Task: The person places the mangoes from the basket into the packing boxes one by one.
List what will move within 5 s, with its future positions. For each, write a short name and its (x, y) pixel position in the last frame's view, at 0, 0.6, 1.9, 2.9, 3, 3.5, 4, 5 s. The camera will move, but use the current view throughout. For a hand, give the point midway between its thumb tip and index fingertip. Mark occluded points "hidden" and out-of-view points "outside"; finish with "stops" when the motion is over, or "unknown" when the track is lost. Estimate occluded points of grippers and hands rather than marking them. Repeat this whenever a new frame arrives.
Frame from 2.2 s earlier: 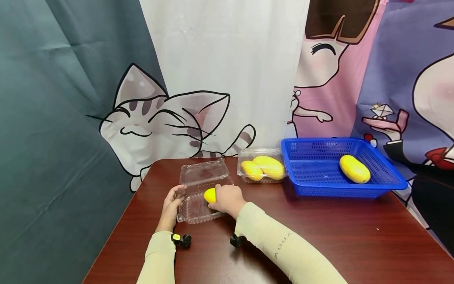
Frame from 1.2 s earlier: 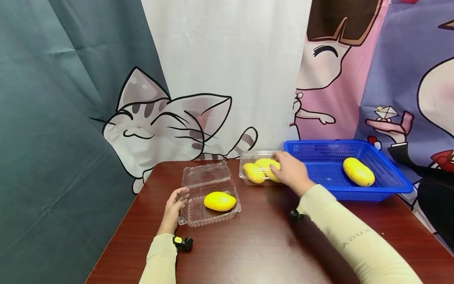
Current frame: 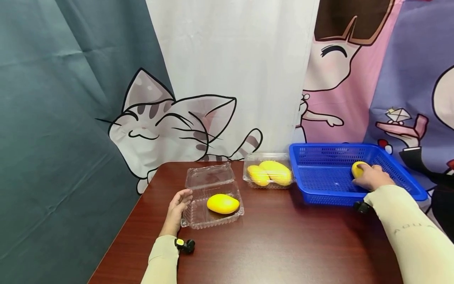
large yellow mango: (363, 173) (362, 175) (321, 138) (242, 169) (235, 176) (218, 185) (210, 185) (200, 205)
right hand: (359, 174) (363, 176) (325, 133) (242, 158) (234, 163) (217, 173) (212, 171) (193, 191)

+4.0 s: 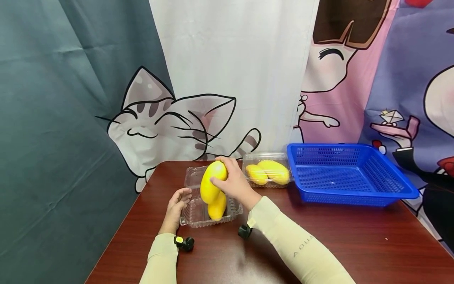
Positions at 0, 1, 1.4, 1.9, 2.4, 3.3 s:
small yellow mango: (217, 207) (217, 207) (217, 207) (219, 194) (221, 198) (219, 205)
large yellow mango: (213, 182) (202, 202) (201, 205) (206, 209) stops
left hand: (186, 197) (186, 197) (186, 197) (188, 200) (185, 199) (178, 193)
right hand: (212, 170) (193, 190) (191, 200) (208, 189) (222, 187) (233, 186)

